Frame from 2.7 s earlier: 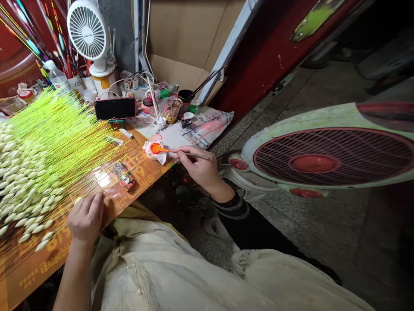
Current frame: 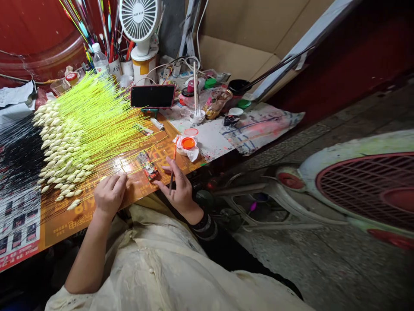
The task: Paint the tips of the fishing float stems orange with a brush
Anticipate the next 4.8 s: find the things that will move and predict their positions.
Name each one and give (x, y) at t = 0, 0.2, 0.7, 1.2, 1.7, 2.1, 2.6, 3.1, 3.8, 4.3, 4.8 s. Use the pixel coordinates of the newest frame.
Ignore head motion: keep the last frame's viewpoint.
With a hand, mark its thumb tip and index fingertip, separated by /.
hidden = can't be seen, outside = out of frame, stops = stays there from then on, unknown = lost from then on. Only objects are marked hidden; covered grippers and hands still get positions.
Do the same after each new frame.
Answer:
orange-tipped paintbrush: (173, 167) (175, 168) (177, 171) (180, 168) (181, 179) (174, 183) (170, 181) (168, 183) (166, 183) (172, 181) (173, 188)
left hand: (126, 181)/(128, 174) (126, 180)/(126, 173) (120, 172)/(120, 172) (118, 173)/(119, 171) (120, 181)/(124, 176) stops
right hand: (154, 182)/(172, 161) (159, 182)/(175, 163) (162, 181)/(177, 164) (166, 181)/(180, 164) (176, 186)/(176, 176) (173, 190)/(171, 182) (169, 189)/(167, 180) (167, 190)/(164, 182) (166, 191)/(162, 182) (171, 187)/(168, 179) (170, 195)/(167, 188)

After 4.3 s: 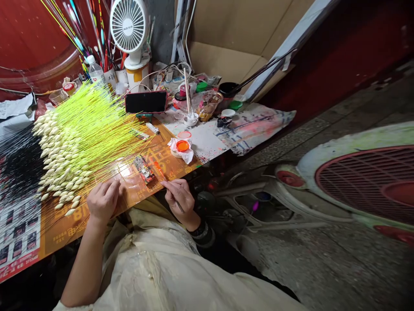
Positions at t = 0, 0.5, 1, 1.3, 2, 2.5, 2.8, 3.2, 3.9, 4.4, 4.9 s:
orange-tipped paintbrush: (168, 185) (169, 192) (152, 195) (153, 196) (152, 194) (152, 197) (143, 201) (143, 200) (143, 200) (145, 201) (136, 207)
left hand: (117, 186)/(120, 181) (118, 187)/(121, 182) (120, 187)/(121, 184) (120, 188)/(121, 184) (120, 188)/(121, 184) (120, 187)/(122, 185) (121, 188)/(122, 185) (122, 189)/(122, 185) (122, 189)/(122, 185) (121, 189)/(120, 185) (108, 196)/(110, 193)
right hand: (168, 191)/(164, 183) (167, 199)/(162, 192) (154, 202)/(148, 194) (154, 201)/(148, 193) (154, 201)/(148, 193) (154, 206)/(148, 197) (147, 210)/(139, 203) (147, 208)/(139, 201) (147, 207)/(138, 200) (148, 209)/(141, 200) (141, 216)/(132, 209)

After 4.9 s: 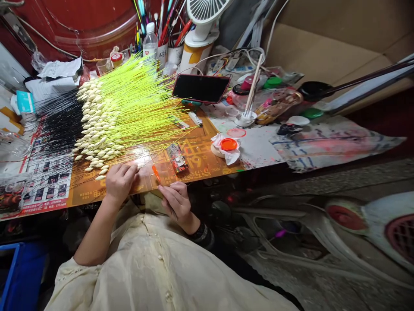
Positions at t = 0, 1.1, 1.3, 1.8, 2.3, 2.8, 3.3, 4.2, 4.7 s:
orange-tipped paintbrush: (162, 187) (162, 185) (160, 188) (154, 188) (155, 187) (150, 190) (145, 190) (147, 192) (138, 193)
fishing float with cream body: (100, 177) (100, 177) (101, 178) (101, 178) (101, 178) (100, 179) (133, 174) stops
left hand: (136, 170)/(137, 167) (135, 171)/(136, 168) (135, 171)/(137, 168) (136, 171)/(137, 168) (135, 171)/(137, 168) (129, 173)/(131, 171) (126, 174)/(128, 172) (124, 174)/(126, 172) (121, 176)/(123, 172)
right hand: (163, 196)/(160, 187) (164, 195)/(161, 184) (161, 198)/(158, 188) (156, 197)/(150, 188) (157, 196)/(152, 187) (153, 200)/(146, 191) (149, 200)/(142, 191) (150, 201)/(143, 193) (142, 202)/(134, 194)

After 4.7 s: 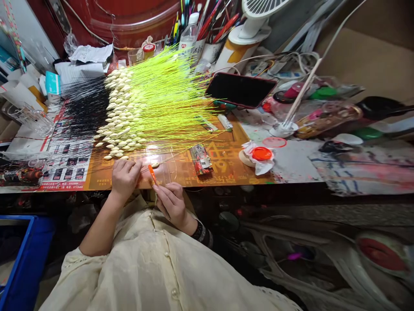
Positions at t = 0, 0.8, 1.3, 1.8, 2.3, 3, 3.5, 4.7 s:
orange-tipped paintbrush: (158, 186) (159, 186) (154, 188) (150, 186) (150, 186) (145, 188) stops
left hand: (141, 167)/(143, 163) (141, 167)/(143, 164) (136, 168)/(139, 164) (136, 168)/(139, 164) (135, 168)/(138, 165) (128, 170)/(131, 164) stops
right hand: (159, 196)/(155, 186) (160, 195)/(156, 184) (156, 197)/(152, 188) (151, 198)/(147, 187) (152, 196)/(148, 186) (148, 197)/(142, 189) (145, 196)/(139, 187) (145, 198)/(138, 189)

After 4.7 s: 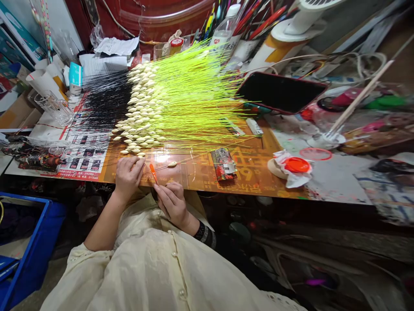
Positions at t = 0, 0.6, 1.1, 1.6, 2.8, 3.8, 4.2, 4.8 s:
right hand: (160, 195)/(155, 186) (159, 194)/(157, 184) (165, 197)/(162, 187) (161, 195)/(157, 185) (157, 195)/(153, 186) (156, 195)/(151, 186) (156, 195)/(149, 187) (151, 196)/(145, 188)

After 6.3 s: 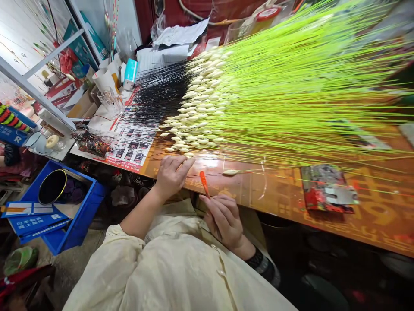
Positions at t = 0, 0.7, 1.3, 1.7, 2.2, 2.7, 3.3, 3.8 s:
orange-tipped paintbrush: (209, 197) (206, 190) (199, 185) (201, 185) (200, 184) (210, 188) (206, 187) (203, 186)
fishing float with cream body: (230, 173) (232, 166) (235, 161) (233, 161) (233, 162) (235, 165) stops
left hand: (188, 167)/(194, 159) (186, 163)/(194, 154) (184, 159)/(192, 149) (185, 159)/(192, 149) (183, 160)/(191, 149) (189, 162)/(195, 153) stops
right hand: (207, 209)/(206, 200) (205, 206)/(204, 196) (196, 199)/(191, 189) (199, 200)/(196, 189) (198, 199)/(194, 189) (208, 203)/(208, 193) (205, 201)/(205, 190) (203, 200)/(201, 188)

